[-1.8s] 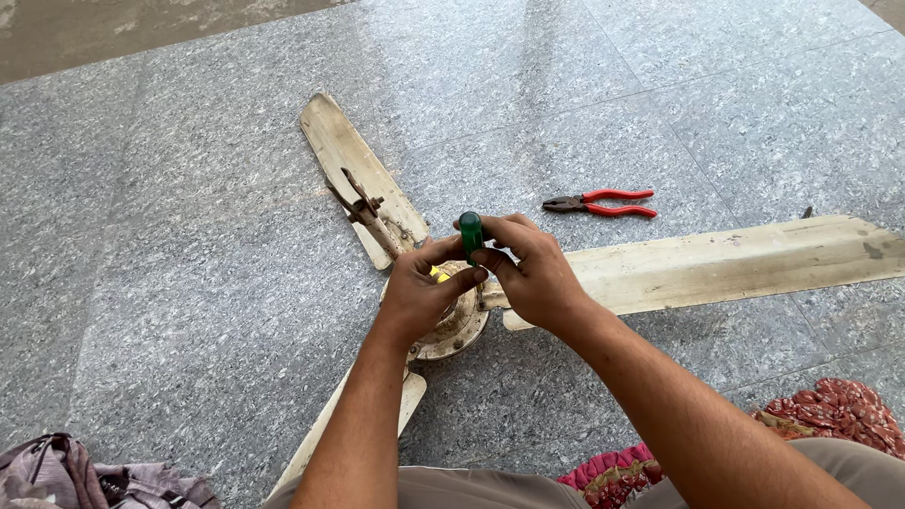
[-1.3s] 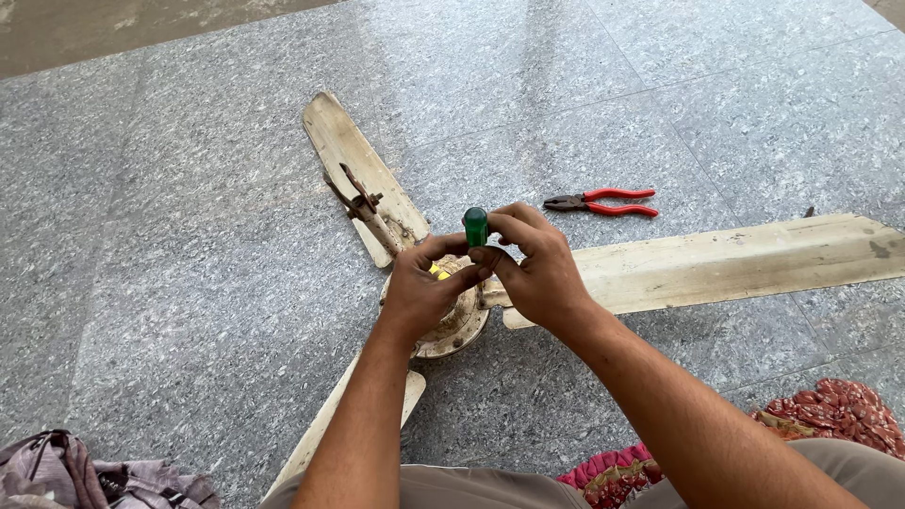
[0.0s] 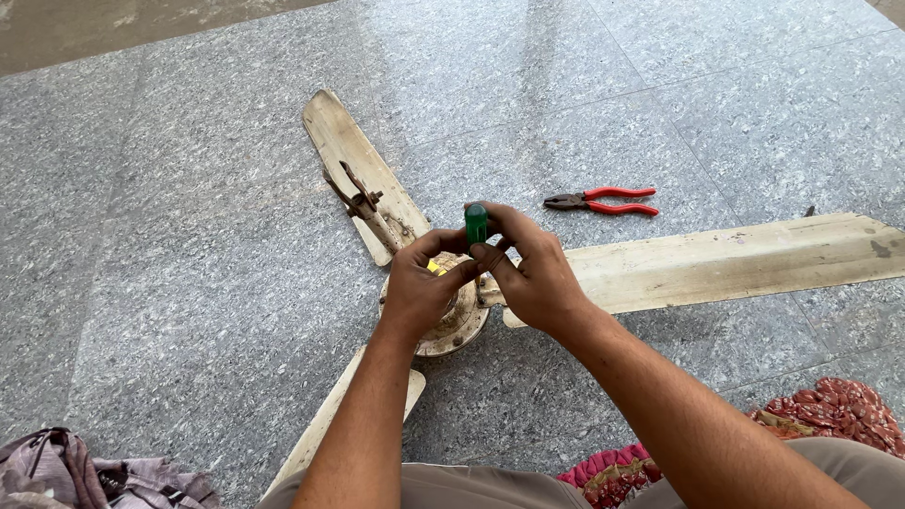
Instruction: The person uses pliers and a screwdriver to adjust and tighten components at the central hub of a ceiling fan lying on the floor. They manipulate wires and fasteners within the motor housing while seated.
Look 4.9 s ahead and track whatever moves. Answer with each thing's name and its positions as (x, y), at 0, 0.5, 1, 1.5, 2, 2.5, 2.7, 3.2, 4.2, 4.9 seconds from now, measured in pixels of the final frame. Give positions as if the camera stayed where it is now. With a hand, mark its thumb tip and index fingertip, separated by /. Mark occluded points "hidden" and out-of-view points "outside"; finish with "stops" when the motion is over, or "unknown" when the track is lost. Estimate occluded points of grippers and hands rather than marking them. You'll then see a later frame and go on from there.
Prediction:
green-handled screwdriver: (477, 242) (477, 244) (475, 244) (486, 240) (485, 239) (488, 212) (504, 187) (501, 152) (506, 171) (500, 213)
left hand: (484, 263)/(477, 238) (485, 262)/(477, 242) (486, 267)/(474, 257) (488, 267)/(486, 253) (486, 253)/(489, 247) (489, 229)/(485, 232) (501, 206)/(500, 214) (493, 189)/(497, 195) (502, 216)/(492, 192) (462, 289)/(463, 262)
right hand: (476, 249)/(474, 214) (487, 236)/(472, 205) (470, 254)/(461, 211) (478, 237)/(482, 207) (487, 239)/(486, 236) (502, 251)/(500, 240) (522, 220)/(519, 212) (515, 186)/(507, 188) (508, 218)/(510, 199) (478, 302)/(475, 286)

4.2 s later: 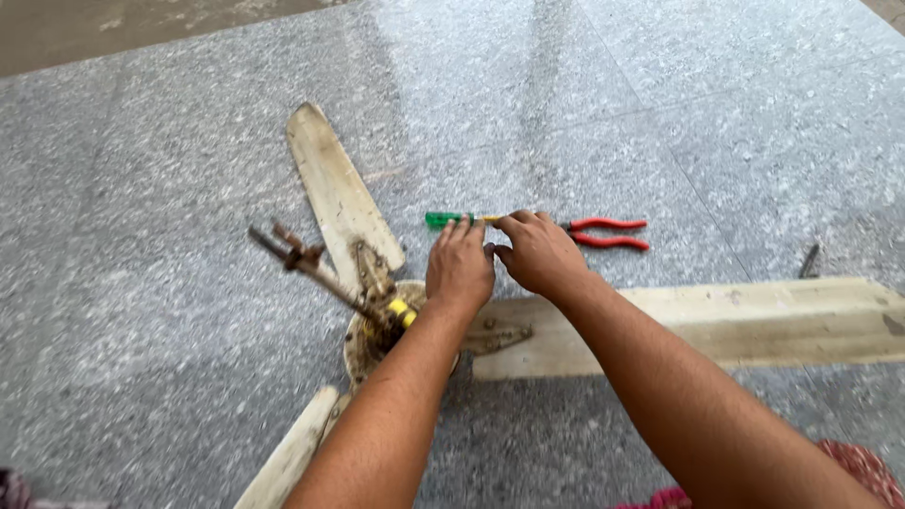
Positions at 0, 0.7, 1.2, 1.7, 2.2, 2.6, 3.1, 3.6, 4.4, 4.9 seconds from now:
small dark screw: hidden hidden hidden hidden (460, 317) (461, 300) (460, 307) (456, 303) (511, 259) (690, 230)
left hand: (489, 246)/(479, 218) (441, 333)/(444, 301) (437, 350)/(448, 325) (439, 349)/(446, 332) (459, 338)/(457, 321) (459, 323)/(458, 289) (446, 325)/(448, 301) (439, 322)/(453, 305) (496, 273)/(511, 270) (669, 241)/(687, 245)
right hand: (495, 249)/(498, 227) (458, 349)/(456, 329) (466, 356)/(463, 339) (461, 349)/(463, 337) (467, 318)/(464, 309) (474, 307)/(466, 297) (475, 313)/(464, 306) (474, 319)/(462, 294) (527, 269)/(513, 256) (712, 242)/(687, 227)

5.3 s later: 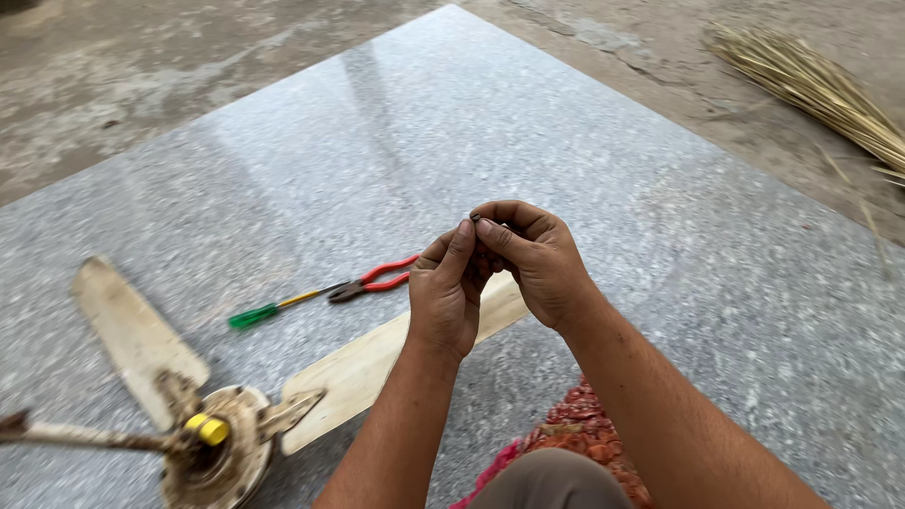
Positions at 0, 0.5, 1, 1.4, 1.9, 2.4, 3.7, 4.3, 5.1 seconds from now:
small dark screw: (475, 218) (630, 228) (661, 266) (671, 281) (676, 282) (672, 284) (649, 304) stops
left hand: (462, 228)/(480, 231) (626, 231)/(637, 236) (661, 266)/(662, 274) (671, 281)/(669, 277) (682, 283)/(677, 276) (675, 292)/(669, 278) (552, 262)/(535, 224) (353, 300)/(327, 265) (254, 348)/(224, 320)
right hand: (487, 224)/(476, 218) (646, 233)/(640, 226) (673, 265)/(671, 261) (681, 282)/(684, 283) (685, 285)/(689, 285) (685, 283)/(686, 282) (561, 256)/(579, 224) (356, 289)/(372, 244) (249, 343)/(262, 301)

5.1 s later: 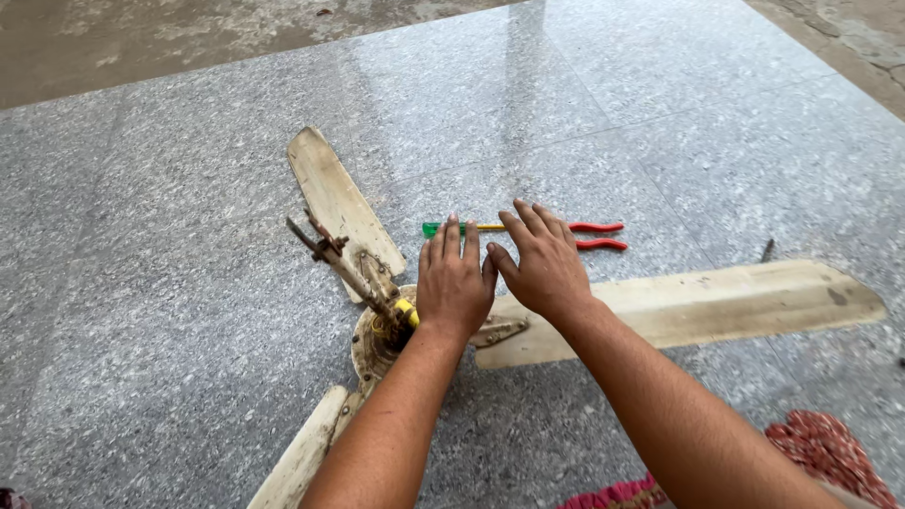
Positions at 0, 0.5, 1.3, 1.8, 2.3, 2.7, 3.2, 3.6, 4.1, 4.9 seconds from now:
green-handled screwdriver: (485, 228) (485, 228) (473, 230) (466, 245) (483, 246) (495, 241) (497, 248) (488, 256) (491, 257) (494, 267)
left hand: (492, 253)/(468, 219) (471, 235)/(458, 205) (458, 243)/(458, 231) (462, 247)/(457, 239) (473, 265)/(455, 242) (453, 272)/(451, 260) (418, 290)/(401, 281) (376, 284)/(362, 280) (385, 302)/(393, 305) (443, 401)/(378, 313)
right hand: (491, 247)/(506, 212) (487, 223)/(488, 195) (480, 246)/(471, 226) (471, 256)/(465, 235) (482, 250)/(489, 233) (524, 230)/(517, 224) (522, 236)/(517, 235) (513, 242)/(509, 242) (515, 243)/(511, 245) (512, 254)/(509, 251)

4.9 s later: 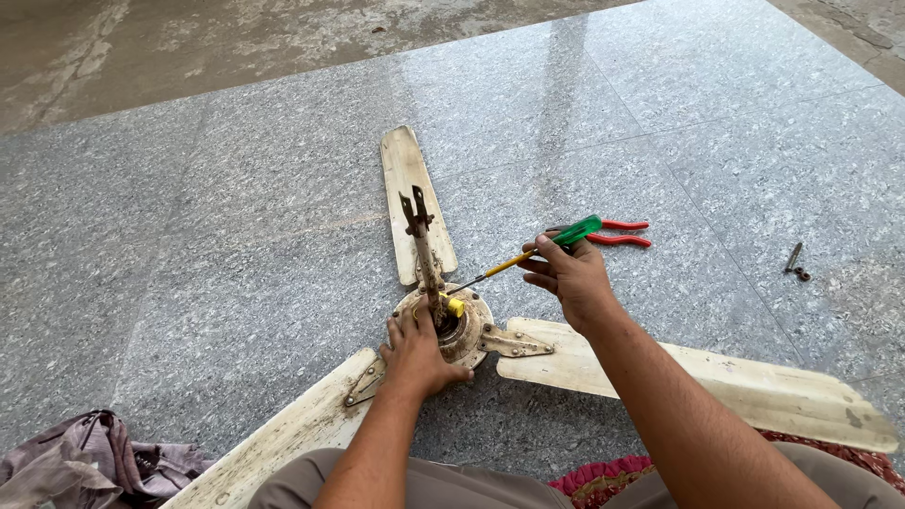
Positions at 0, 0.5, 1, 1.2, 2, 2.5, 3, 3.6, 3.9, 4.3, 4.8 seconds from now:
green-handled screwdriver: (526, 254) (531, 264) (512, 262) (511, 263) (501, 266) (503, 271) (502, 276) (506, 269) (494, 275) (491, 267) (492, 257)
left hand: (475, 377)/(417, 295) (476, 372)/(405, 302) (477, 365)/(395, 313) (476, 364)/(394, 314) (482, 365)/(398, 321) (471, 359)/(391, 327) (449, 360)/(437, 367) (466, 281)/(484, 267) (479, 261)/(496, 246) (482, 261)/(496, 245) (484, 248)/(495, 232)
right hand: (544, 240)/(541, 238) (526, 249)/(533, 249) (500, 257)/(516, 255) (498, 259)/(512, 254) (486, 269)/(502, 266) (491, 273)/(503, 266) (489, 279)/(502, 274) (493, 273)/(506, 266) (485, 281)/(489, 269) (484, 275)/(486, 260) (487, 263)/(485, 249)

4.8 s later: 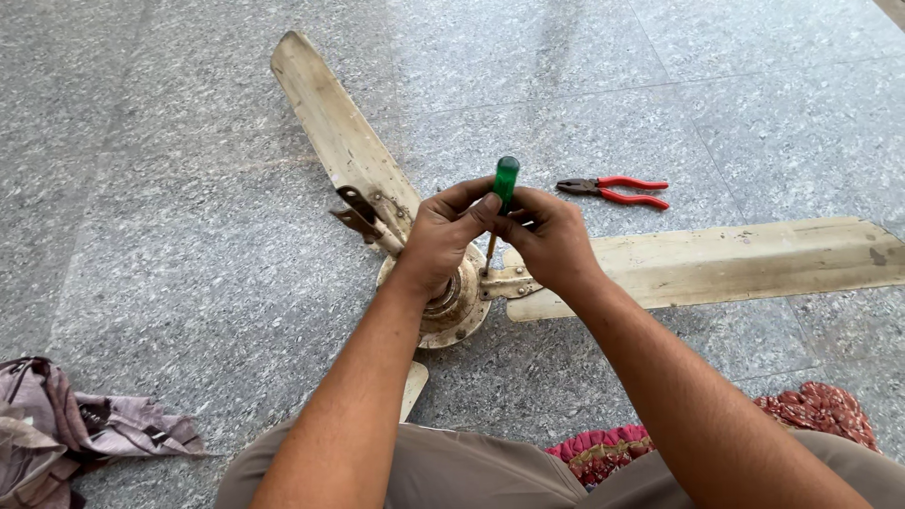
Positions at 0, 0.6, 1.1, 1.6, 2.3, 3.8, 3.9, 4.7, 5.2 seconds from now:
left hand: (493, 200)/(506, 184) (481, 203)/(495, 185) (476, 205)/(490, 188) (473, 207)/(484, 188) (474, 209)/(485, 187) (495, 214)/(513, 188) (494, 213)/(512, 188) (493, 212)/(509, 184) (493, 213)/(502, 187)

